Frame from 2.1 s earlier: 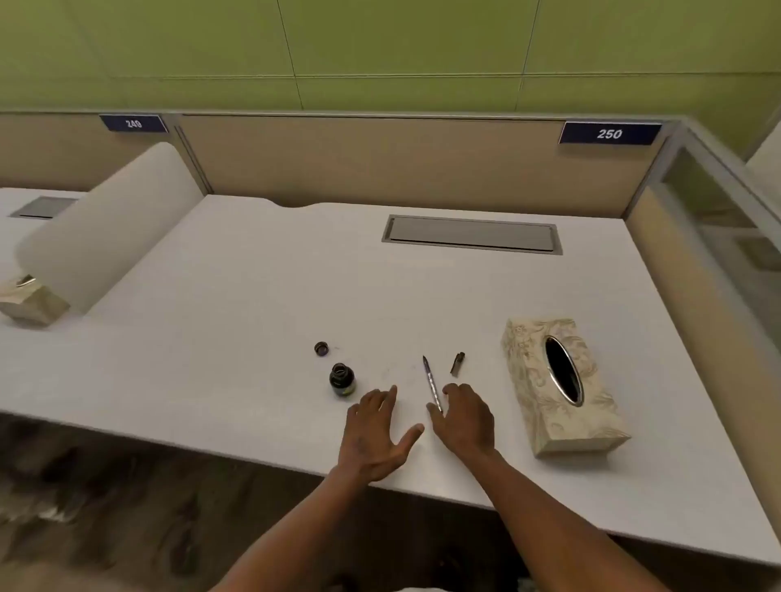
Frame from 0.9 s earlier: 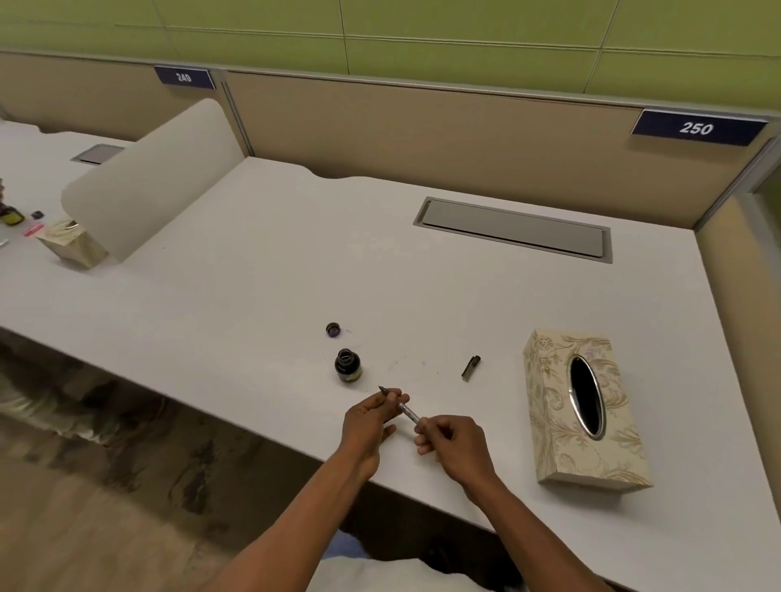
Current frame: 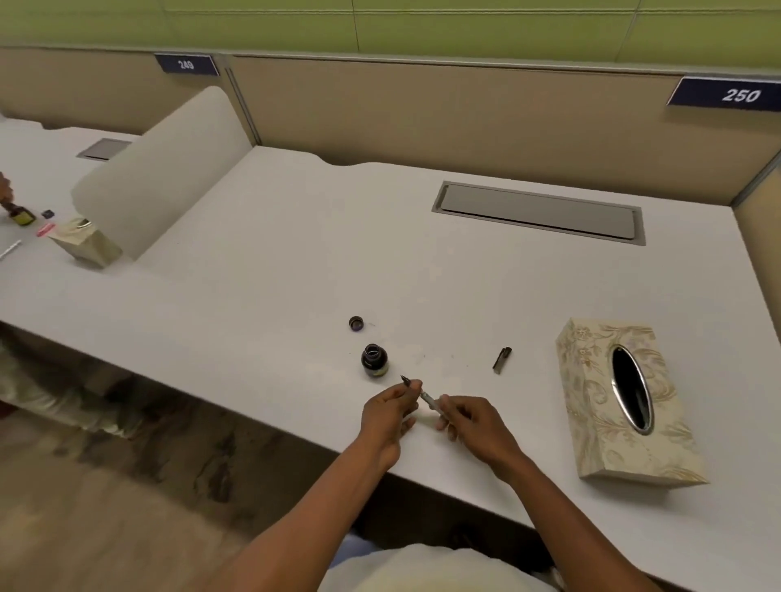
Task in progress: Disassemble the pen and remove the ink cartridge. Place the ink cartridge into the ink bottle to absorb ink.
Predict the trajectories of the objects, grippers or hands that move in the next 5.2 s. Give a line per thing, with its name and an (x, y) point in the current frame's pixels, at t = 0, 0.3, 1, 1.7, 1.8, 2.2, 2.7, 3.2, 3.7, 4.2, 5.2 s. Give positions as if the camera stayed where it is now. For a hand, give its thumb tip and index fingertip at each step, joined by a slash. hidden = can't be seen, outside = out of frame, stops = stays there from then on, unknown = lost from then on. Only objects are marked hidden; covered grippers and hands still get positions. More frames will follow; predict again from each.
pen nib section with red-tipped ink cartridge: (412, 386) (411, 393) (417, 392) (415, 389) (414, 386) (401, 381) (404, 382) (406, 383) (412, 367) (380, 347) (369, 342)
silver pen barrel: (433, 403) (434, 410) (440, 410) (443, 407) (444, 407) (481, 391) (469, 385) hidden hidden hidden hidden
left hand: (422, 384)/(422, 386) (421, 391)/(419, 393) (428, 391)/(425, 393) (425, 397)/(426, 386) (423, 393)/(425, 386) (395, 377)/(389, 377) (397, 379)/(394, 379) (401, 378)/(397, 378) (395, 381)/(388, 377) (383, 349)/(380, 344) (373, 350)/(372, 337)
right hand: (438, 399)/(432, 418) (428, 413)/(436, 408) (435, 417)/(443, 412) (435, 405)/(435, 402) (439, 401)/(431, 404) (471, 394)/(470, 389) (460, 388)/(463, 380) (437, 387)/(446, 375) (438, 374)/(436, 375) (392, 337)/(389, 339) (367, 337)/(365, 337)

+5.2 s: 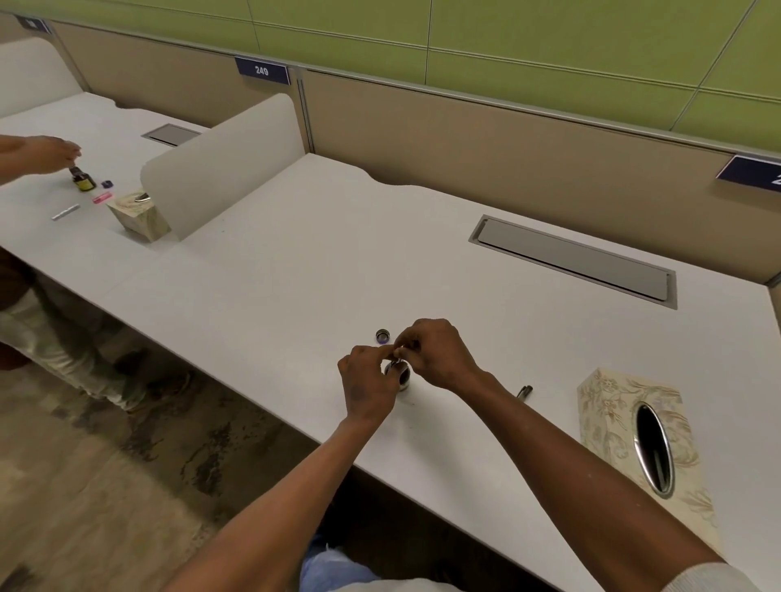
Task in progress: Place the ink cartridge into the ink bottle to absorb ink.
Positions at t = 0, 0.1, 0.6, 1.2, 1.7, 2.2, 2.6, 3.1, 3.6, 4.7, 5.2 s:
left hand: (401, 364)/(402, 352) (401, 363)/(403, 351) (400, 365)/(401, 347) (399, 363)/(397, 345) (402, 360)/(398, 343) (398, 360)/(395, 340) (399, 359)/(394, 338) (400, 359)/(395, 339) (398, 360)/(394, 335) stops

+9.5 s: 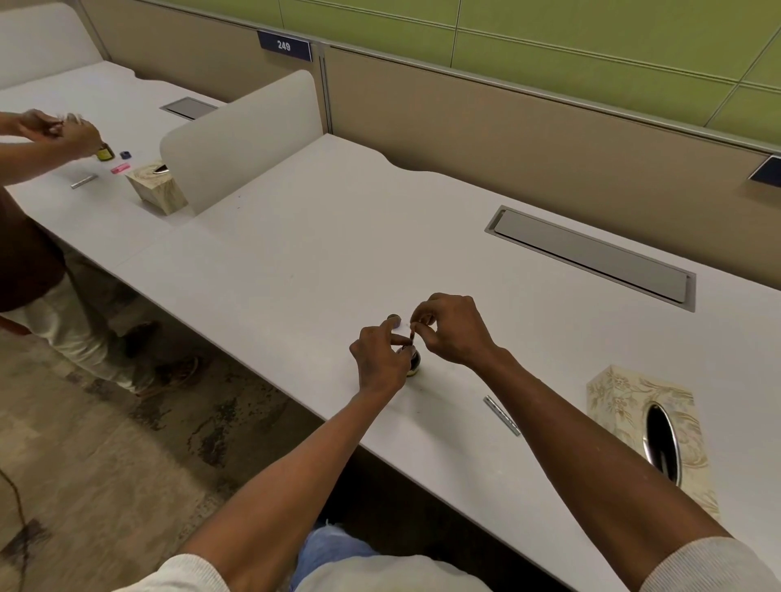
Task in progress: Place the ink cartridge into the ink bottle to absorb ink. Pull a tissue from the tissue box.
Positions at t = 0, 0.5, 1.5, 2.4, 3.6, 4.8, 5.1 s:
pen nib section with red-tipped ink cartridge: (411, 341) (411, 340) (411, 330) (417, 332) (457, 326) (514, 389) (515, 389)
left hand: (409, 347)/(400, 321) (408, 346)/(401, 320) (408, 336)/(403, 308) (414, 337)/(412, 314) (462, 335)/(457, 323) (519, 396)/(515, 386) (521, 397)/(517, 386)
right hand: (416, 327)/(413, 328) (414, 326)/(412, 326) (415, 311)/(412, 309) (428, 313)/(425, 311) (593, 378)/(596, 367) (653, 383)/(645, 402) (655, 382)/(649, 410)

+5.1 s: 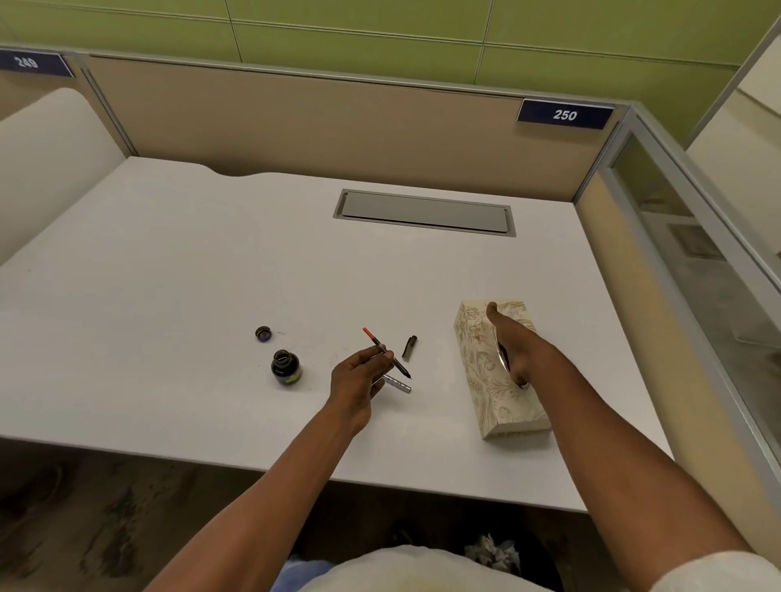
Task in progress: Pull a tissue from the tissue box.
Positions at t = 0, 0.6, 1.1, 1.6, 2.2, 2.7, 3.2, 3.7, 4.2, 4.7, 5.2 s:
right hand: (489, 302)/(498, 327) (482, 313)/(494, 332) (482, 324)/(500, 335) (480, 318)/(497, 329) (505, 343)/(504, 330) (506, 343)/(511, 342) (509, 342)/(510, 342) (509, 354)/(495, 345) (507, 350)/(499, 342) (523, 338)/(508, 331) (527, 332)/(513, 325)

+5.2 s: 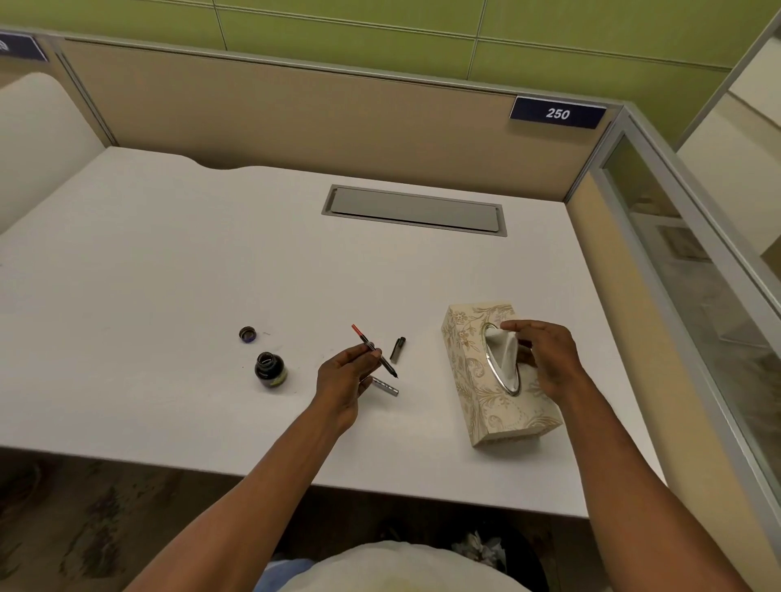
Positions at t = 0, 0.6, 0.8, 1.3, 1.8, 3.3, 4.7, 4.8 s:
right hand: (516, 336)/(502, 329) (517, 338)/(515, 340) (533, 333)/(534, 334) (541, 344)/(517, 331) (502, 351)/(500, 353) (514, 330)/(507, 344) (510, 305)/(520, 313) (507, 303)/(518, 311)

